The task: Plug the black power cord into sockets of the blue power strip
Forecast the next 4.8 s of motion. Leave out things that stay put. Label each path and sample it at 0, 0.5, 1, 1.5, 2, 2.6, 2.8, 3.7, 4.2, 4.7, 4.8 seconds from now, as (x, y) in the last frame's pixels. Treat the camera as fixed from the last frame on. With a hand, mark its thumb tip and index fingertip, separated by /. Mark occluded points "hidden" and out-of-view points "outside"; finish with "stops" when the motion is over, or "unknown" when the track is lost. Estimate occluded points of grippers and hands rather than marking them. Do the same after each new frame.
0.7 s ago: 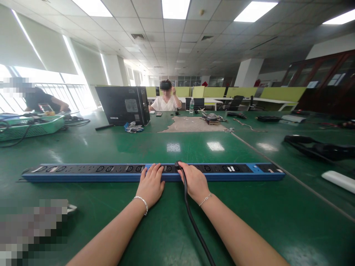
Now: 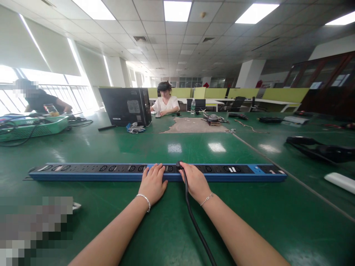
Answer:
black power cord: (189, 210) (190, 209) (186, 211) (182, 210) (186, 217) (187, 216) (183, 218) (181, 208) (181, 205) stops

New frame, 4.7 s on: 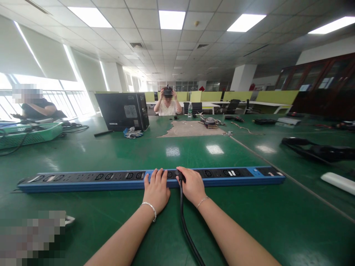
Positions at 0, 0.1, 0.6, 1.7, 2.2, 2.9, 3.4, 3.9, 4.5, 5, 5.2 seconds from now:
black power cord: (182, 214) (182, 213) (182, 213) (183, 215) (193, 210) (238, 215) (236, 215) (235, 219) (232, 221) (231, 218) (230, 219)
right hand: (179, 176)/(177, 169) (179, 176)/(177, 169) (178, 176)/(177, 169) (178, 175)/(177, 168) (188, 166)/(188, 157) (221, 165)/(218, 163) (219, 168)/(215, 164) (219, 170)/(215, 166) stops

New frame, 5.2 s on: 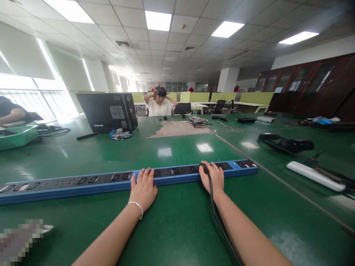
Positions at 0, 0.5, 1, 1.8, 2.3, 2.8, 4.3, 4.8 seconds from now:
black power cord: (214, 209) (213, 207) (215, 207) (252, 206) (248, 206) (248, 206) (258, 204) (259, 205)
right hand: (202, 167)/(201, 162) (201, 167)/(202, 162) (201, 166)/(200, 164) (236, 158)/(231, 157) (228, 161)/(225, 160) (227, 161)/(224, 160) (241, 159)/(236, 155) (238, 160)/(236, 156)

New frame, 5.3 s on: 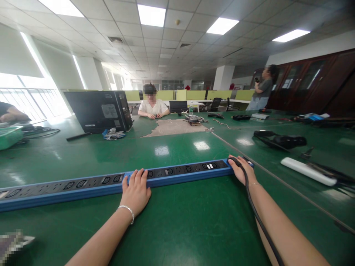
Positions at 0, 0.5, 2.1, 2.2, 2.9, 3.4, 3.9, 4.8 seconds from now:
black power cord: (252, 206) (252, 205) (257, 205) (255, 205) (248, 206) (246, 206) (244, 207) (243, 208)
right hand: (231, 160)/(229, 157) (230, 161)/(230, 157) (234, 158)/(230, 155) (233, 158)/(229, 156) (224, 159)/(221, 158) (223, 160)/(222, 158) stops

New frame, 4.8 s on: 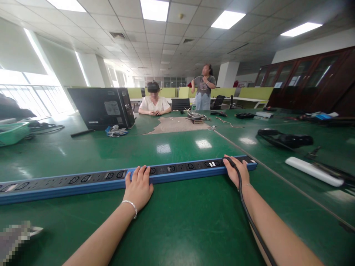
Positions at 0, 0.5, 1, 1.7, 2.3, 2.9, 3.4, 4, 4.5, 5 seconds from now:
black power cord: (244, 205) (253, 204) (225, 205) (222, 204) (216, 208) (217, 208) (216, 210) (215, 209) (216, 209) (223, 208)
right hand: (225, 160)/(223, 157) (231, 154)/(228, 152) (200, 159)/(198, 158) (200, 161)/(199, 158) (199, 164)/(200, 159) (199, 164)/(201, 158) (199, 164)/(200, 159) (199, 165)/(201, 158) (199, 164)/(200, 159) (203, 160)/(200, 157)

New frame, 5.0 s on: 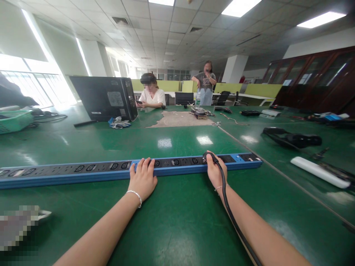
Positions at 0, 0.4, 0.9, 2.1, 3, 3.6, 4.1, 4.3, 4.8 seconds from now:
black power cord: (226, 202) (189, 204) (174, 204) (167, 205) (167, 205) (167, 204) (167, 204) (167, 204) (156, 202)
left hand: (153, 175)/(154, 160) (153, 175)/(154, 160) (153, 176)/(155, 161) (159, 176)/(167, 161) (164, 166)/(170, 158) (166, 165)/(170, 159) (168, 165)/(170, 158) (167, 166)/(170, 158) (157, 157)/(156, 149)
right hand: (208, 155)/(205, 152) (172, 157)/(169, 158) (166, 157)/(168, 153) (170, 171)/(169, 157) (172, 171)/(168, 158) stops

